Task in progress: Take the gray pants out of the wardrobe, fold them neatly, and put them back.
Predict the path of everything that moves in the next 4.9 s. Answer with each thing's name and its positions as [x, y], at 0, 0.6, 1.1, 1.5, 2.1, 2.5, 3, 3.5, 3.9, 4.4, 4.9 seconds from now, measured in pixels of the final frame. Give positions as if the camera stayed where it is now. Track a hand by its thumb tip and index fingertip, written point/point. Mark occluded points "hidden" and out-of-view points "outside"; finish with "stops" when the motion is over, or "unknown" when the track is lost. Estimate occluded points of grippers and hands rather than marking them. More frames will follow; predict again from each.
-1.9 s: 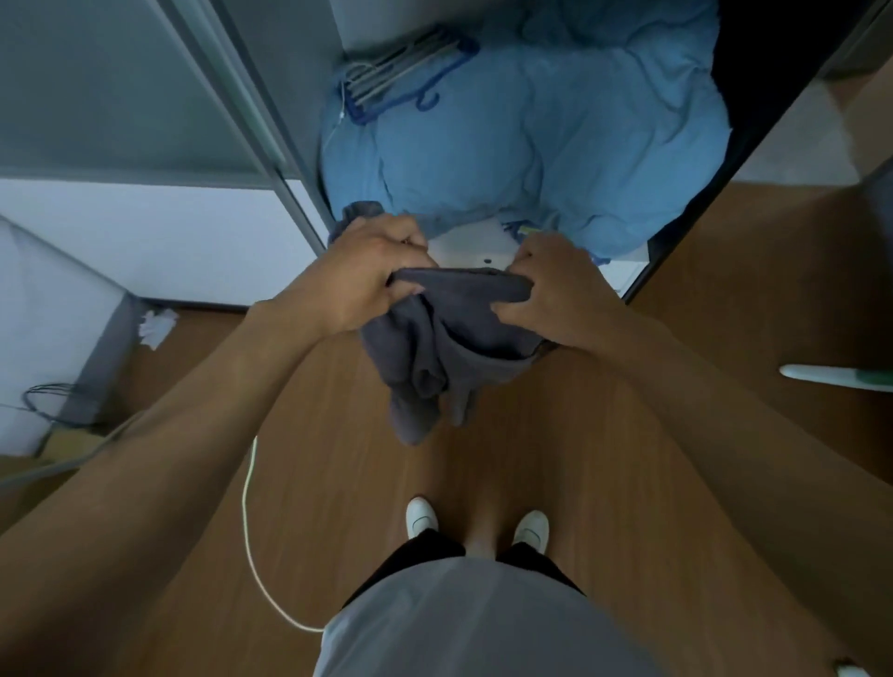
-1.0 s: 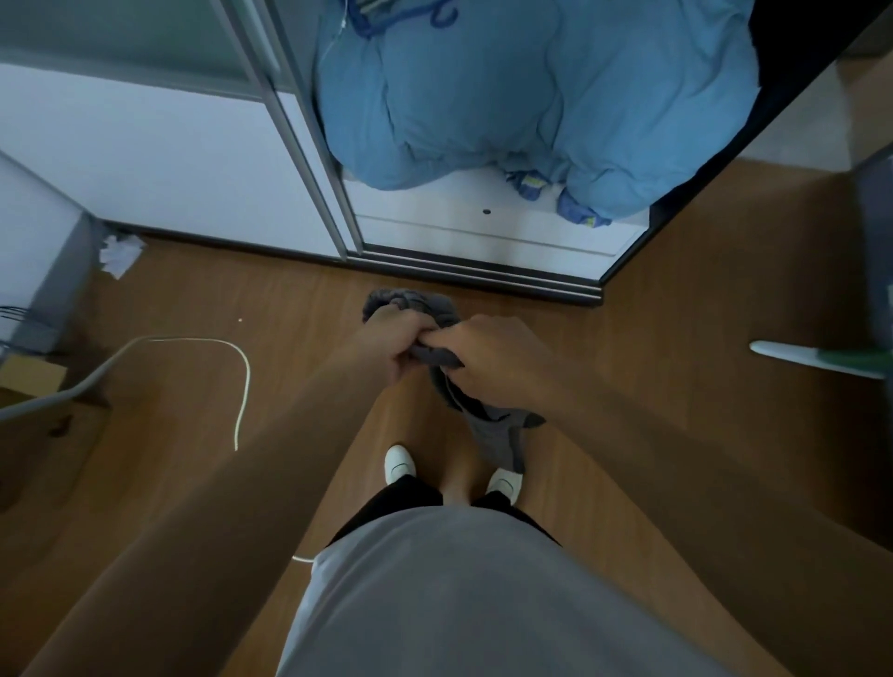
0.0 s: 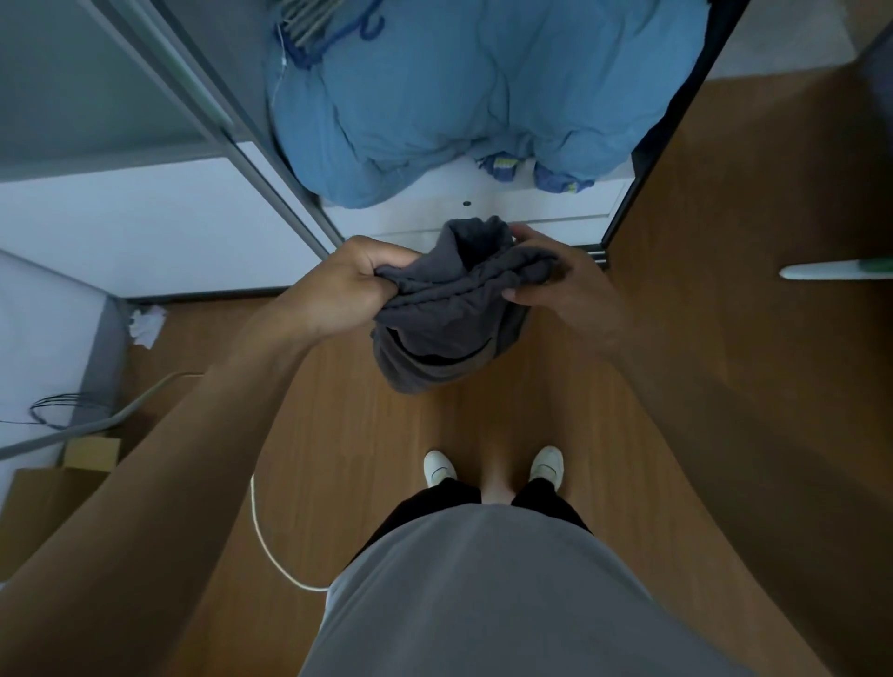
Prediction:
gray pants: [449, 304] [456, 321] [452, 283] [478, 246] [444, 266] [456, 269] [460, 301] [406, 321] [443, 325] [445, 312] [446, 291]
left hand: [379, 297]/[449, 281] [366, 287]/[414, 257] [415, 308]/[414, 264] [415, 213]/[428, 204] [372, 173]/[382, 186] [405, 288]/[426, 285] [435, 232]/[448, 243] [360, 215]/[386, 239] [332, 280]/[400, 300] [404, 243]/[428, 256] [371, 262]/[403, 268]
right hand: [497, 296]/[494, 247] [493, 296]/[484, 255] [496, 249]/[490, 215] [541, 201]/[537, 171] [489, 239]/[488, 224] [489, 195]/[447, 218] [509, 273]/[499, 284] [449, 304]/[437, 281] [488, 220]/[436, 242] [495, 273]/[496, 280] [542, 204]/[497, 209]

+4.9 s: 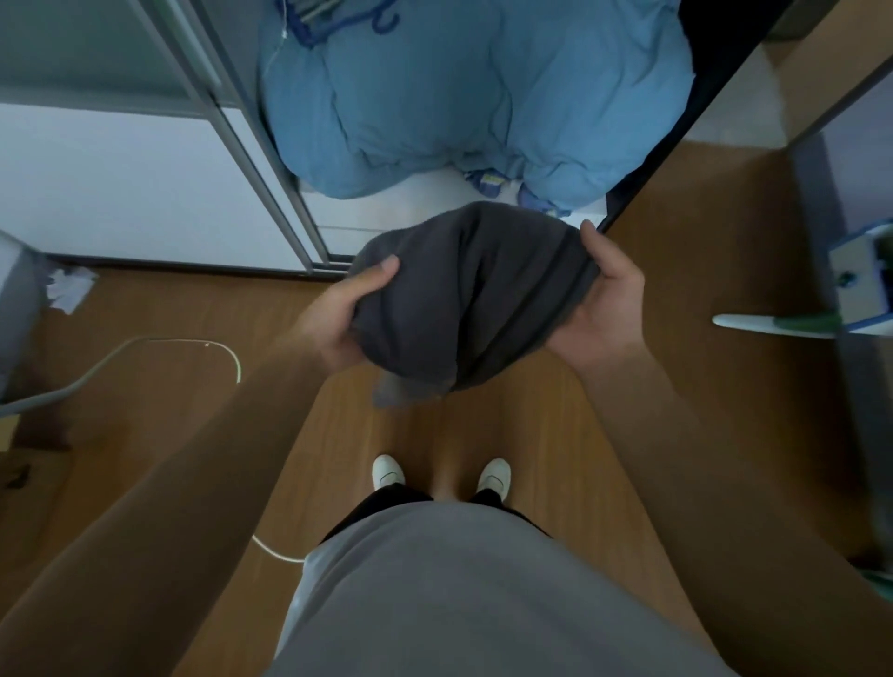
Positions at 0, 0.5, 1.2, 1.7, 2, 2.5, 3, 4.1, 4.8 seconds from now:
gray pants: [463, 296] [466, 298] [466, 283] [438, 257] [445, 279] [453, 274] [442, 290] [432, 321] [426, 294]
left hand: [390, 256]/[422, 267] [349, 241]/[411, 259] [377, 202]/[389, 198] [391, 190]/[395, 162] [359, 176]/[373, 170] [367, 201]/[363, 151] [353, 221]/[388, 197] [373, 255]/[361, 217] [445, 229]/[443, 235]
right hand: [573, 227]/[523, 225] [534, 253]/[515, 245] [539, 262]/[531, 251] [489, 253]/[498, 240] [518, 240]/[508, 235] [539, 231]/[514, 241] [515, 268]/[517, 245] [468, 266]/[454, 252] [458, 300]/[468, 263]

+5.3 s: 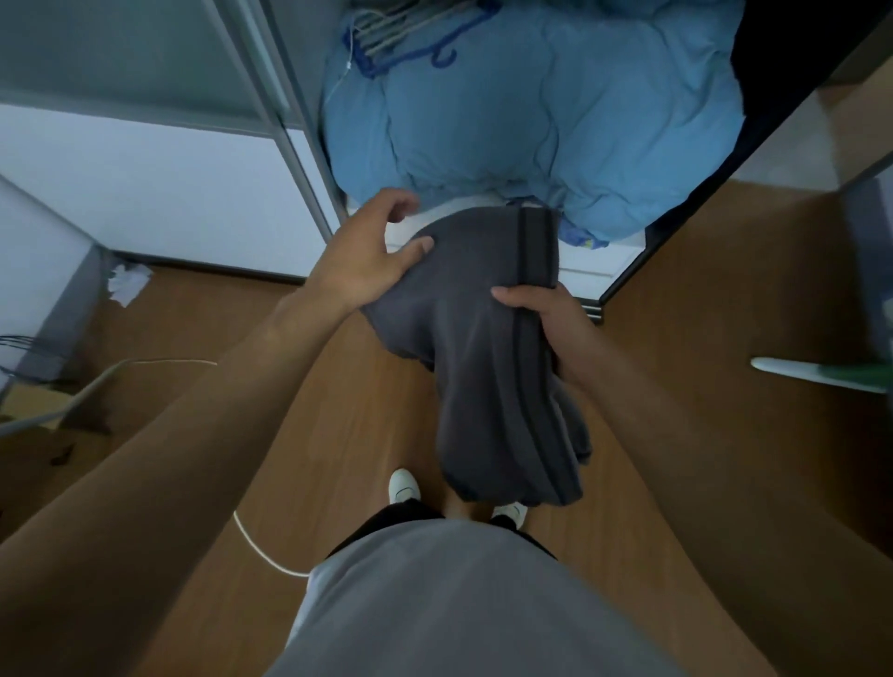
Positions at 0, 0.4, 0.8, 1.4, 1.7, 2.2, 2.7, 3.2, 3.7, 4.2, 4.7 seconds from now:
gray pants: [486, 342] [487, 282] [480, 267] [495, 326] [468, 323] [477, 339] [457, 322] [416, 287] [438, 72] outside outside
left hand: [428, 240]/[419, 208] [444, 255]/[414, 249] [413, 228]/[451, 244] [463, 308]/[465, 296] [433, 254]/[450, 257] [441, 310]/[427, 299] [416, 271]/[356, 215] [387, 284]/[386, 195] [368, 48]/outside outside outside
right hand: [488, 295]/[477, 281] [528, 256]/[504, 244] [565, 221]/[528, 201] [614, 245]/[559, 252] [531, 305]/[529, 290] [513, 322]/[520, 304] [514, 339]/[566, 252] [492, 276]/[481, 229] [524, 16]/outside outside outside

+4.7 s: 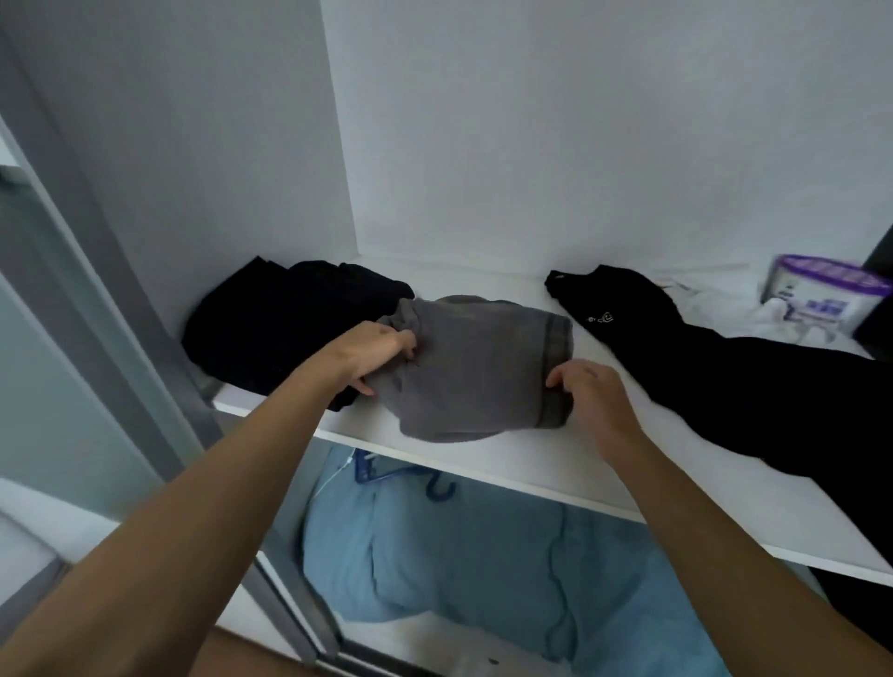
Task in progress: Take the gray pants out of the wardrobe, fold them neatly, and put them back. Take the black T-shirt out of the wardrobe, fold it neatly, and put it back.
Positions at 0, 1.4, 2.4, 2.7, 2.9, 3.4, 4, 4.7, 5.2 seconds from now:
gray pants: [474, 366] [474, 385] [467, 379] stops
black T-shirt with white logo: [739, 384] [739, 384] [739, 384] [739, 384] [739, 384] [771, 383] [807, 475] outside outside
left hand: [417, 344]/[415, 354] [427, 443]/[448, 361] [450, 341]/[444, 317] [441, 352]/[447, 331] [487, 341]/[494, 322] [705, 371]/[679, 393] [696, 392]/[697, 373] outside outside
right hand: [559, 380]/[547, 383] [437, 314]/[460, 328] [499, 346]/[523, 333] [504, 364]/[518, 345] [596, 372]/[594, 359] [797, 419]/[801, 435] [792, 531]/[789, 551] outside outside

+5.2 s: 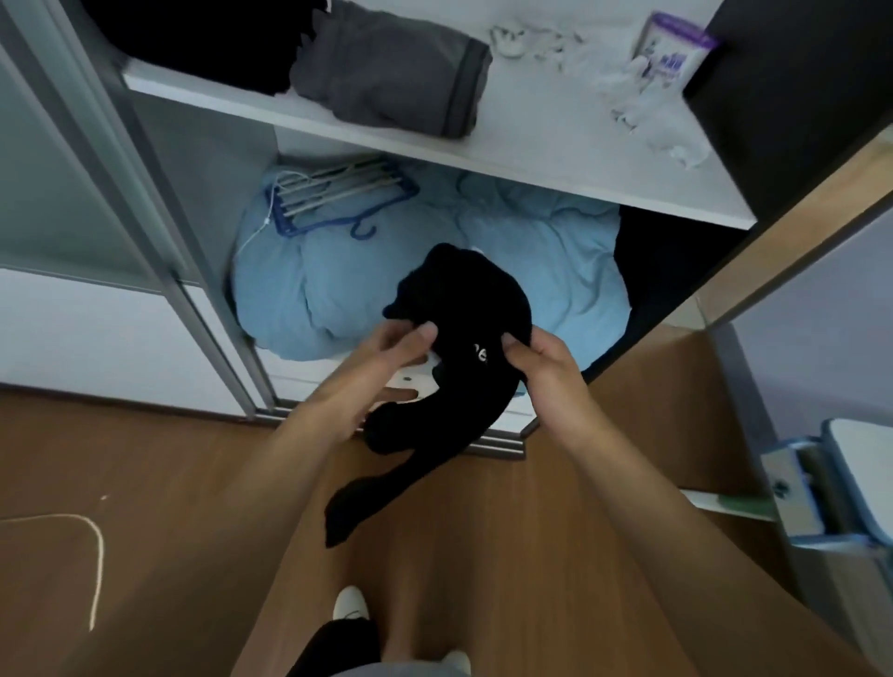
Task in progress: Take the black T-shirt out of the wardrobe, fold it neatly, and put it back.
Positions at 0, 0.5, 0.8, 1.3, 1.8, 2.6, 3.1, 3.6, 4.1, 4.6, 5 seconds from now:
black T-shirt with white logo: [453, 363] [589, 477] [608, 519] [565, 529] [463, 574] [469, 588] [495, 592] [495, 631] [487, 597] [513, 640] [522, 643]
left hand: [437, 326]/[433, 325] [599, 411]/[603, 379] [609, 488]/[639, 470] [558, 496]/[546, 459] [438, 431]/[457, 457] [343, 445]/[365, 466] [456, 489]/[464, 531] [519, 496]/[534, 530] [523, 508]/[524, 555] [529, 511]/[541, 538] [479, 532]/[507, 533]
right hand: [500, 341]/[480, 343] [598, 485]/[586, 441] [630, 503]/[616, 439] [628, 469]/[607, 472] [536, 581]/[518, 574] [567, 573]/[563, 584] [607, 527]/[587, 554] [520, 524]/[511, 528] [516, 531]/[544, 523] [529, 525]/[548, 513] [535, 531]/[539, 526]

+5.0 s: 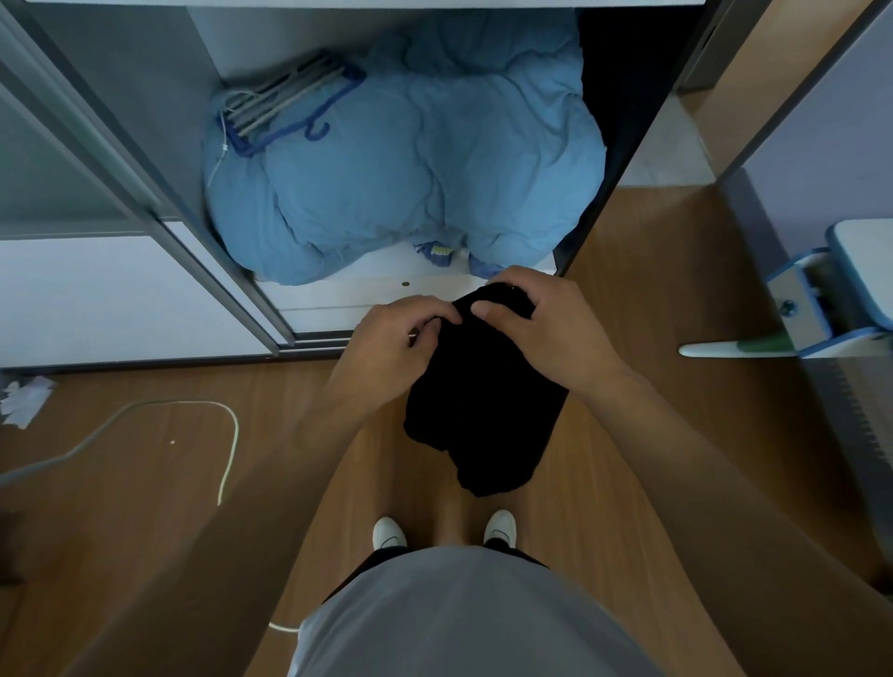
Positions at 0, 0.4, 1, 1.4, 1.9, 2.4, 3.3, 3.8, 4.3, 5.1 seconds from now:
black T-shirt with white logo: [481, 394] [482, 376] [462, 381] [448, 395] [439, 391] [416, 418] [449, 436] [437, 446] [433, 436] [430, 411]
left hand: [435, 323]/[460, 320] [471, 353]/[453, 365] [409, 354]/[405, 383] [347, 347]/[348, 377] [352, 397]/[356, 412] [324, 385]/[335, 386] [316, 411]/[332, 421] [361, 388]/[382, 384] [384, 404]/[397, 391] [395, 344]/[403, 338]
right hand: [476, 302]/[483, 302] [464, 290]/[469, 283] [482, 292]/[476, 272] [460, 325]/[466, 323] [437, 315]/[460, 317] [479, 367]/[464, 371] [405, 394]/[395, 399] [411, 411]/[382, 405] [389, 384]/[367, 375] [496, 332]/[467, 373]

